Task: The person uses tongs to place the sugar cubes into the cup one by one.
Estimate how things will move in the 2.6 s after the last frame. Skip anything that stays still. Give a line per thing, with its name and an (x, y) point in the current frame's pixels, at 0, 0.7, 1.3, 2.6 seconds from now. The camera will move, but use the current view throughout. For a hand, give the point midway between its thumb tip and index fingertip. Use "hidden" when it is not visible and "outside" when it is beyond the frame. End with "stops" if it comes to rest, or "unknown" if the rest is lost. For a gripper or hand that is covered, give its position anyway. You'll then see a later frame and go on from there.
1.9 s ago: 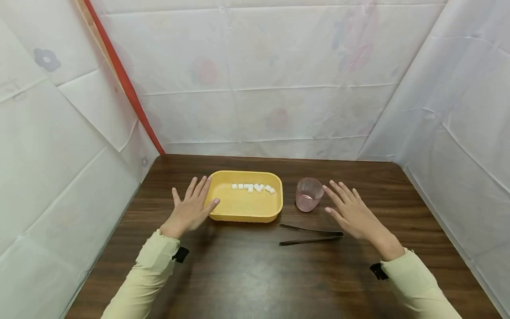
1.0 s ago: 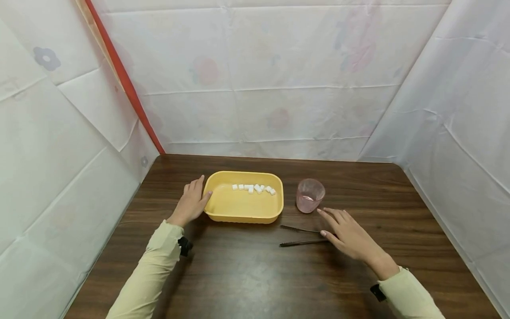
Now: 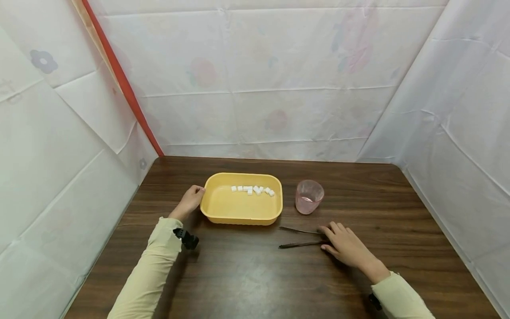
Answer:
metal tongs: (311, 237) (310, 238) (313, 235) (312, 202)
right hand: (314, 238) (312, 239) (318, 237) (319, 204)

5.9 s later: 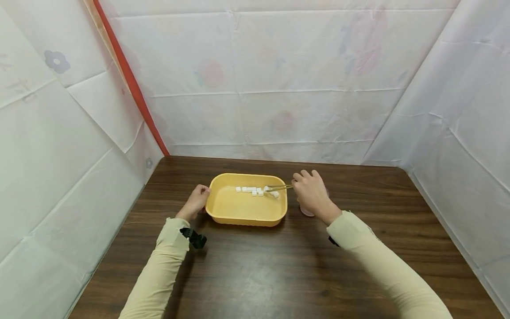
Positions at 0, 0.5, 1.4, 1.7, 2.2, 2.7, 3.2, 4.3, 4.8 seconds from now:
metal tongs: (288, 187) (294, 184) (320, 184) (332, 186) (338, 194) (333, 196) (328, 196) (332, 190) (319, 182)
white sugar cube: (266, 189) (269, 186) (292, 183) (304, 184) (311, 192) (309, 196) (308, 199) stops
right hand: (290, 189) (296, 183) (332, 184) (343, 186) (348, 193) (341, 198) (337, 200) (342, 191) (327, 182)

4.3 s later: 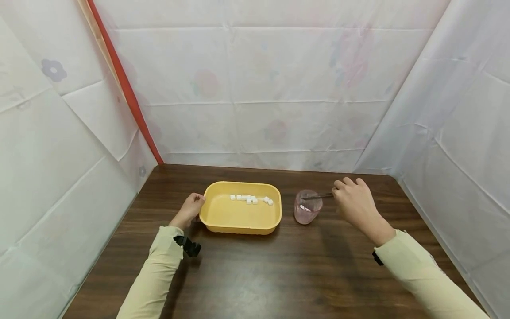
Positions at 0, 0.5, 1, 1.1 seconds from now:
metal tongs: (325, 196) (312, 188) (291, 189) (288, 189)
right hand: (334, 197) (319, 188) (296, 191) (294, 192)

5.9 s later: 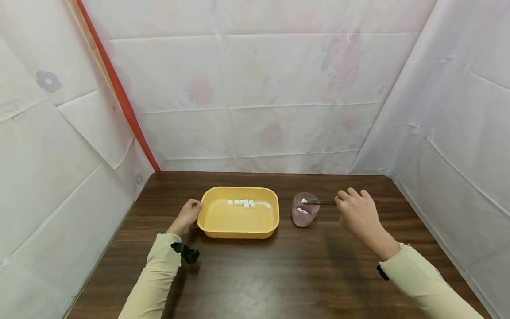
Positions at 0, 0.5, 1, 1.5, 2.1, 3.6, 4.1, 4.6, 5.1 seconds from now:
metal tongs: (328, 203) (324, 204) (318, 206) (316, 207) (319, 203) (294, 195) (284, 199) (277, 201) (273, 203)
right hand: (339, 204) (334, 208) (324, 206) (322, 206) (327, 204) (300, 198) (290, 201) (281, 203) (274, 197)

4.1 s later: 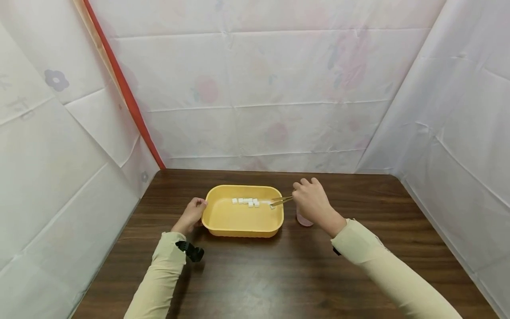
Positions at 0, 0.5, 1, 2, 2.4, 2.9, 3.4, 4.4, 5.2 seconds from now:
metal tongs: (288, 198) (281, 200) (277, 202) (277, 202) (283, 195) (294, 186) (311, 186) (328, 205) (321, 208)
white sugar cube: (272, 205) (272, 205) (272, 205) (271, 205) (270, 199) (274, 189) (287, 188) (306, 208) (306, 210)
right hand: (294, 201) (286, 202) (278, 196) (276, 198) (286, 197) (301, 187) (319, 186) (338, 205) (325, 207)

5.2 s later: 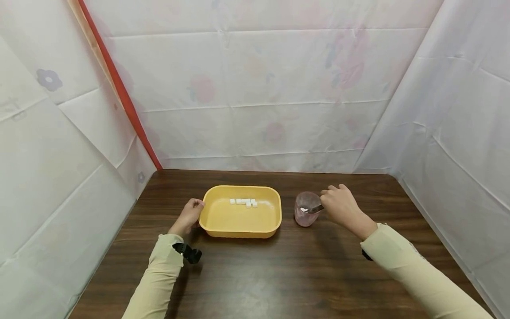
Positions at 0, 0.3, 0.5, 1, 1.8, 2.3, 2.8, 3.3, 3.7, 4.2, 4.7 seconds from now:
metal tongs: (319, 208) (319, 207) (322, 206) (329, 196) (301, 190) (283, 196) (274, 200) (272, 201) (271, 200) (271, 199) (276, 195)
right hand: (324, 207) (324, 206) (328, 206) (335, 198) (307, 191) (287, 198) (279, 202) (278, 202) (277, 200) (276, 199) (282, 195)

